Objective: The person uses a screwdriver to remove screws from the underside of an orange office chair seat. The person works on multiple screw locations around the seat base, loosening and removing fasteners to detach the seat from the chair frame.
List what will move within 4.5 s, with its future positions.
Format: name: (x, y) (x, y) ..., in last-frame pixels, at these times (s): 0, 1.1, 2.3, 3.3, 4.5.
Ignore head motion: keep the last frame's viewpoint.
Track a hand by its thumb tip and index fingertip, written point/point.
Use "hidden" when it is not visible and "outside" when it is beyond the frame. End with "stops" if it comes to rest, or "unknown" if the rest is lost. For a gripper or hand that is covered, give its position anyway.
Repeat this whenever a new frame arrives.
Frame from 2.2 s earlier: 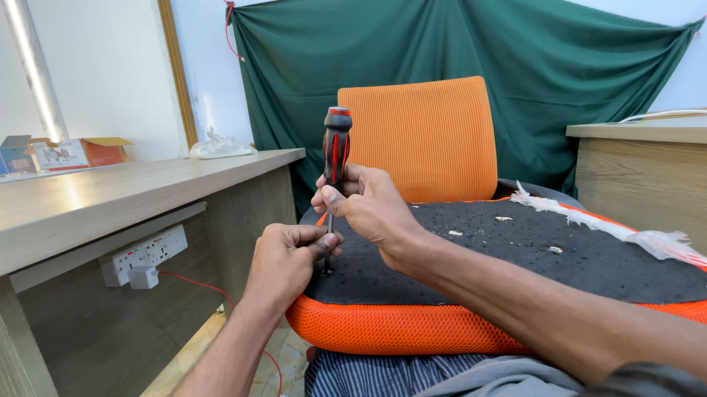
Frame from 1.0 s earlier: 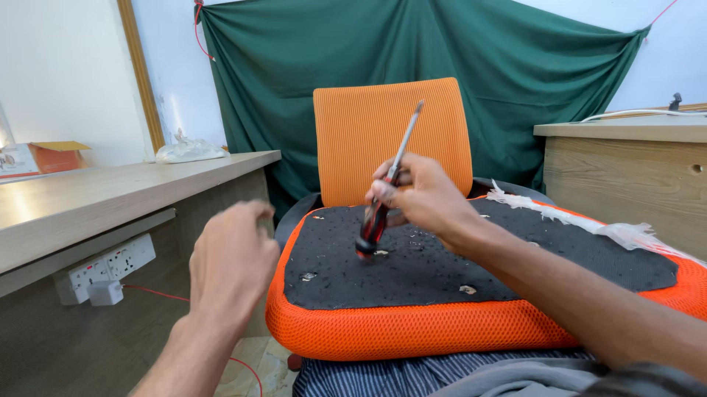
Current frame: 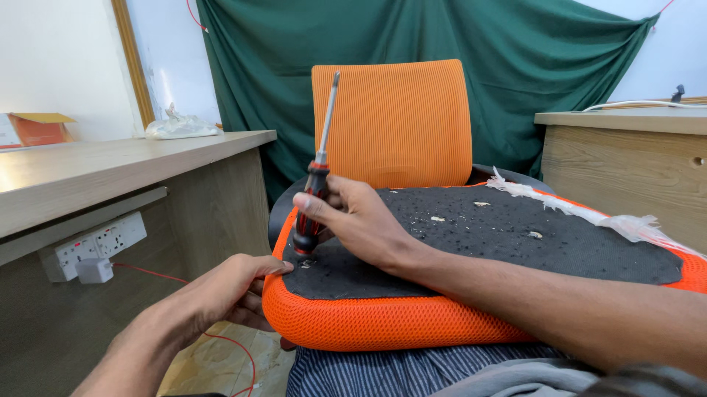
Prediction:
red and black screwdriver: (318, 171) (317, 182) (385, 153) (335, 164) (382, 151)
right hand: (304, 197)/(308, 208) (306, 209)/(313, 215) (358, 164)/(352, 178) (312, 204)/(314, 201) (358, 164)/(354, 178)

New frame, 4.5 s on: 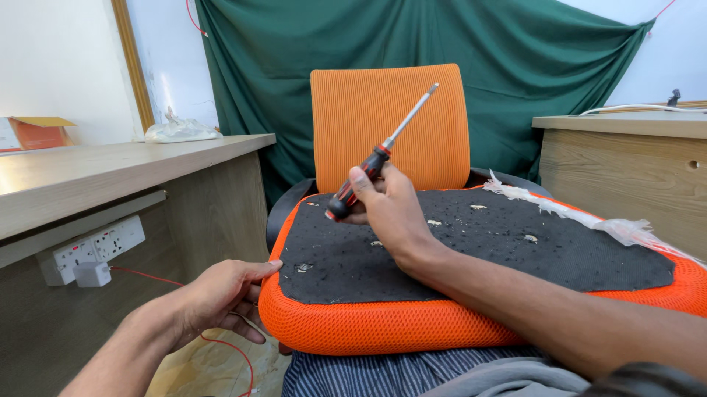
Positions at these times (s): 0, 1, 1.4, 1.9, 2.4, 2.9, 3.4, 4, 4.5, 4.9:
red and black screwdriver: (380, 154) (310, 188) (350, 161) (478, 122) (511, 172) (531, 173) (408, 174) (562, 135) (582, 164) (574, 165)
orange chair seat with black underside: (463, 253) (462, 253) (463, 252) (437, 250) (441, 242) (444, 248) stops
left hand: (282, 257)/(291, 300) (280, 262)/(289, 307) (279, 261)/(279, 310) (304, 218)/(291, 231) (472, 251)/(459, 237) (437, 238)/(426, 240) (335, 236)/(351, 233) (449, 222)/(437, 216) (514, 233)/(515, 224) (515, 233)/(515, 225)
right hand: (356, 168)/(352, 181) (303, 218)/(306, 213) (337, 191)/(336, 195) (461, 143)/(456, 154) (497, 200)/(494, 193) (517, 205)/(507, 212) (391, 191)/(391, 206) (542, 155)/(541, 168) (560, 188)/(565, 192) (557, 192)/(560, 192)

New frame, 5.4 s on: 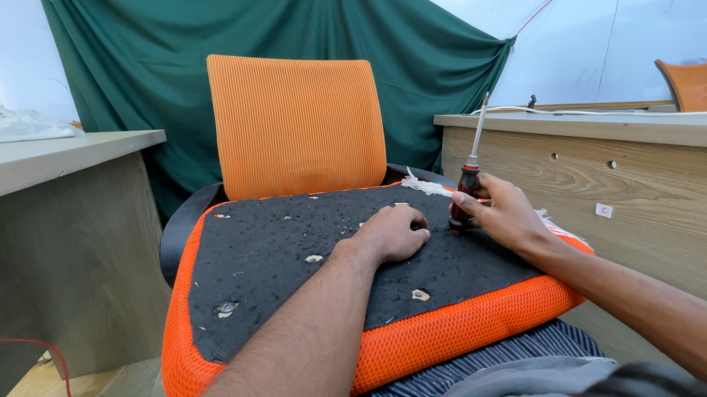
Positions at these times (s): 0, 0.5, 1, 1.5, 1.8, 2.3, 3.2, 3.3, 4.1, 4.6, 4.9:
red and black screwdriver: (470, 169) (471, 168) (478, 162) (471, 165) (478, 160) (446, 193) (449, 198) (455, 191) (420, 168) (440, 171) (451, 176)
orange chair seat with black underside: (365, 261) (365, 260) (363, 260) (363, 260) (362, 260) (362, 260) (362, 260) (362, 260) (357, 265) (375, 273) (393, 282)
left hand: (427, 237)/(425, 228) (415, 234)/(426, 226) (417, 234)/(423, 227) (414, 233)/(421, 229) (413, 233)/(422, 228) (423, 201)/(437, 182) (437, 214)/(424, 212) (431, 225)/(418, 217) (230, 241)/(201, 264) (225, 253)/(195, 282) (210, 285)/(166, 301)
right hand: (459, 197)/(461, 194) (458, 196)/(462, 195) (459, 188)/(464, 188) (456, 192)/(462, 185) (461, 185)/(465, 184) (452, 194)/(452, 193) (472, 138)/(485, 165) (465, 125)/(492, 147) (405, 124)/(435, 127) (422, 127)/(453, 125) (425, 131)/(458, 126)

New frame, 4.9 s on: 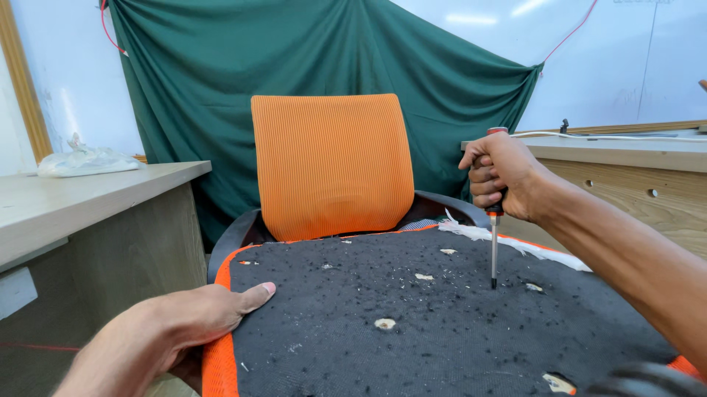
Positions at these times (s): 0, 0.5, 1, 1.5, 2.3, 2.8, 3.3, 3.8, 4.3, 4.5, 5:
red and black screwdriver: (495, 208) (418, 196) (422, 199) (397, 190) (358, 211) (352, 202) (390, 206) (378, 198) (391, 208) (387, 207) (381, 206)
orange chair seat with black underside: (433, 316) (424, 322) (441, 337) (442, 331) (434, 333) (434, 333) (432, 334) (444, 338) (433, 336) stops
left hand: (254, 314)/(213, 326) (328, 252)/(301, 254) (314, 250)/(302, 254) (305, 251)/(299, 254) (325, 259)/(326, 271) (330, 258)/(329, 254) (297, 265)/(292, 253) (330, 257)/(320, 255) (344, 262)/(343, 260) (336, 257)/(335, 258) (345, 248)/(355, 237)
right hand: (466, 162)/(502, 158) (401, 143)/(420, 156) (400, 209)/(428, 213) (372, 193)/(392, 202) (328, 208)/(352, 226) (319, 189)/(337, 205) (381, 171)/(386, 204) (365, 203)/(371, 199) (380, 199)/(385, 210) (376, 196)/(383, 208) (367, 196)/(375, 207)

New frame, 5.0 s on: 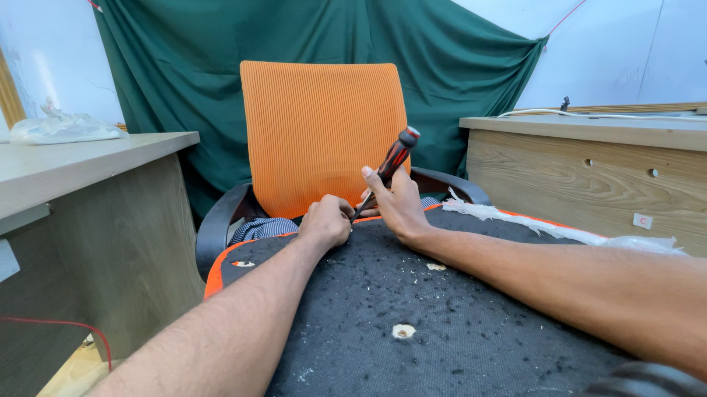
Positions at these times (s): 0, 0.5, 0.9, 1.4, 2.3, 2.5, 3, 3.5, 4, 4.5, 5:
red and black screwdriver: (380, 180) (379, 180) (362, 174) (346, 174) (354, 173) stops
left hand: (341, 224)/(351, 213) (359, 220)/(354, 211) (353, 218)/(347, 213) (346, 210)/(346, 209) (353, 211)/(343, 208) (351, 203)/(348, 199) (345, 200)/(346, 199) (348, 200)/(346, 195) (349, 201)/(348, 198) (337, 210)/(342, 205) (340, 225)/(338, 214)
right hand: (365, 169)/(374, 182) (361, 174)/(373, 185) (356, 147)/(368, 148) (343, 148)/(339, 156) (346, 161)/(345, 162) (348, 159)/(343, 156) (352, 156)/(342, 152) (347, 161)/(347, 153) (342, 159)/(341, 158) (344, 161)/(345, 163) (347, 150)/(353, 154)

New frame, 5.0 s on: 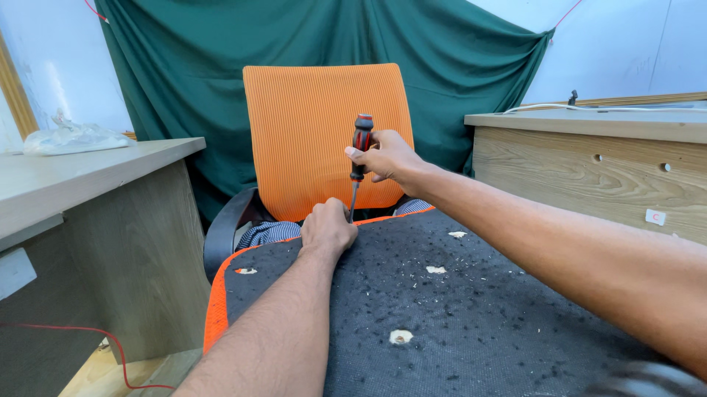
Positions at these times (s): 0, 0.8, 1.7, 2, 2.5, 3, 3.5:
right hand: (352, 152)/(357, 155) (356, 146)/(365, 149) (356, 138)/(372, 141) (357, 139)/(362, 135) (357, 139)/(375, 142) (354, 139)/(354, 129) (363, 139)/(364, 141)

